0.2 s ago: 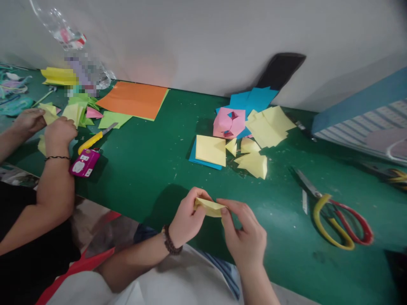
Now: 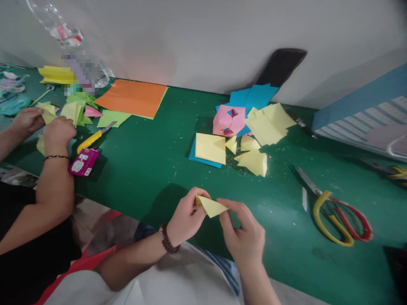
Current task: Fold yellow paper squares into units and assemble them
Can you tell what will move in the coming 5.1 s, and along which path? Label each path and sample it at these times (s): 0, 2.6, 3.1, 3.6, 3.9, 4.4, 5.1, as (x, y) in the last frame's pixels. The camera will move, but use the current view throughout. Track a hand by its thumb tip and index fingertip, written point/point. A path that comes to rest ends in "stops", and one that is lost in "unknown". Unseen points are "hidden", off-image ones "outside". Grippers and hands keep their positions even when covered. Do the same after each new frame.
yellow folded paper unit: (211, 207) (208, 211) (210, 210) (207, 215) (209, 229) (211, 220) (209, 217)

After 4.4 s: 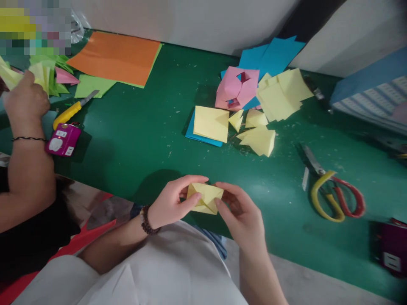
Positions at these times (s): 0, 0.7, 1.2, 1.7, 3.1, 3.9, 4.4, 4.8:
left hand: (201, 194)/(209, 181) (200, 187)/(197, 195) (200, 180)/(201, 196) (202, 181)/(205, 186) (211, 196)/(210, 190) (208, 186)/(214, 193) (208, 191)/(216, 193) (211, 195)/(215, 196)
right hand: (216, 198)/(215, 185) (214, 194)/(216, 184) (206, 203)/(205, 194) (218, 209)/(213, 193) (218, 196)/(225, 188) (222, 204)/(213, 203) (224, 208)/(214, 210) (222, 210)/(211, 209)

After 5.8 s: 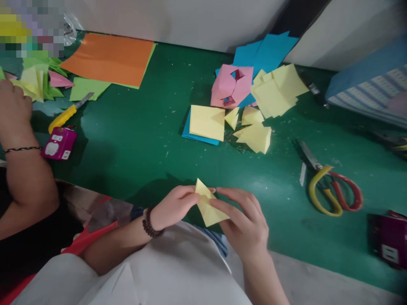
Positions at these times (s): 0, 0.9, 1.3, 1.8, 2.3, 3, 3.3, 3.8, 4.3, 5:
yellow folded paper unit: (209, 206) (215, 207) (213, 211) (211, 213) (207, 210) (205, 190) (203, 192) (204, 191) (206, 194) (207, 195)
left hand: (202, 196)/(209, 204) (204, 200)/(200, 217) (203, 204)/(203, 214) (202, 208)/(198, 216) (199, 204)/(206, 206) (204, 191)/(202, 181) (202, 196)/(202, 179) (203, 191)/(198, 186) (202, 192)/(204, 195) (204, 191)/(209, 189)
right hand: (223, 204)/(210, 203) (214, 198)/(215, 198) (215, 199)/(210, 193) (211, 202)/(204, 197) (206, 205)/(204, 197) (215, 198)/(221, 177) (219, 186)/(214, 178) (211, 187)/(211, 188) (207, 187)/(213, 177) (213, 189)/(212, 180)

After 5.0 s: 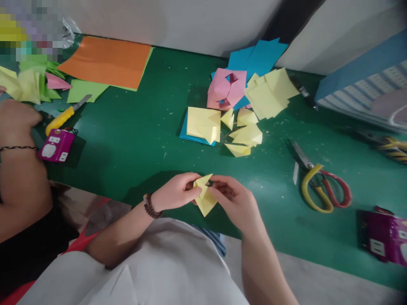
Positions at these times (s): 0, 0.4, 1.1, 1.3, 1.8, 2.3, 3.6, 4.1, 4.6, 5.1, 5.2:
yellow folded paper unit: (205, 195) (199, 190) (202, 191) (204, 194) (207, 203) (206, 201) (207, 200) (205, 201) (203, 198) (203, 192) (202, 192)
left hand: (202, 191)/(207, 189) (196, 189)/(204, 184) (199, 189)/(208, 186) (199, 191)/(206, 195) (201, 197)/(199, 204) (205, 189)/(205, 196) (204, 188)/(207, 189) (203, 188)/(205, 189) (199, 186)/(202, 188) (201, 185)/(204, 180) (200, 187)/(203, 182)
right hand: (211, 188)/(210, 180) (206, 199)/(209, 179) (211, 188)/(205, 184) (209, 191)/(202, 184) (209, 190)/(205, 190) (210, 190)/(207, 188) (209, 189)/(208, 187) (210, 188)/(210, 190) (209, 189)/(207, 191) (213, 184)/(209, 187) (212, 184)/(208, 187)

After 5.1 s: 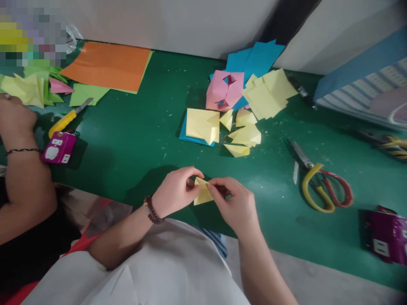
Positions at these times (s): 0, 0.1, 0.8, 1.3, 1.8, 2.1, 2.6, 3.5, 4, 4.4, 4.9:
yellow folded paper unit: (202, 192) (201, 192) (201, 190) (198, 196) (198, 198) (197, 198) (197, 191) (198, 187) (207, 184) (201, 171) (204, 184)
left hand: (200, 185)/(204, 181) (199, 187)/(203, 182) (202, 181)/(206, 184) (197, 180)/(200, 185) (197, 183)/(198, 188) (196, 181)/(197, 186) (194, 187)/(198, 183) (195, 180)/(196, 181) (202, 195)/(195, 200) (198, 184)/(190, 194) (202, 192)/(199, 197)
right hand: (212, 185)/(209, 187) (211, 184)/(208, 187) (209, 186)/(207, 187) (207, 185)/(204, 187) (206, 185)/(203, 188) (205, 186)/(202, 187) (205, 187)/(201, 187) (209, 187)/(207, 179) (216, 187)/(208, 189) (225, 193)/(226, 186) (208, 193)/(206, 196)

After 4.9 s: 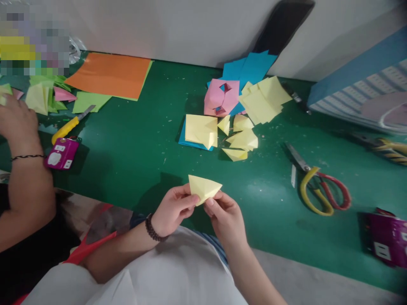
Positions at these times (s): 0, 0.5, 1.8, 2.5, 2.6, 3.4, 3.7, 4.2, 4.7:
yellow folded paper unit: (203, 188) (201, 190) (202, 198) (198, 197) (197, 196) (200, 201) (202, 202) (268, 158) (239, 168)
yellow folded paper unit: (235, 154) (235, 154) (235, 154) (235, 154) (235, 154) (235, 154) (235, 154) (235, 154) (224, 167)
left hand: (202, 197)/(199, 201) (203, 197)/(206, 196) (203, 210)/(210, 205) (202, 210)/(207, 203) (203, 210)/(206, 203) (198, 205)/(204, 202) (202, 205)/(206, 201) (227, 166)/(235, 152) (223, 157)/(225, 154)
right hand: (207, 198)/(206, 201) (201, 202)/(199, 197) (203, 208)/(207, 208) (200, 201)/(204, 211) (199, 201)/(203, 211) (206, 200)/(207, 204) (205, 204)/(202, 202) (280, 162)/(272, 163) (244, 165)/(238, 160)

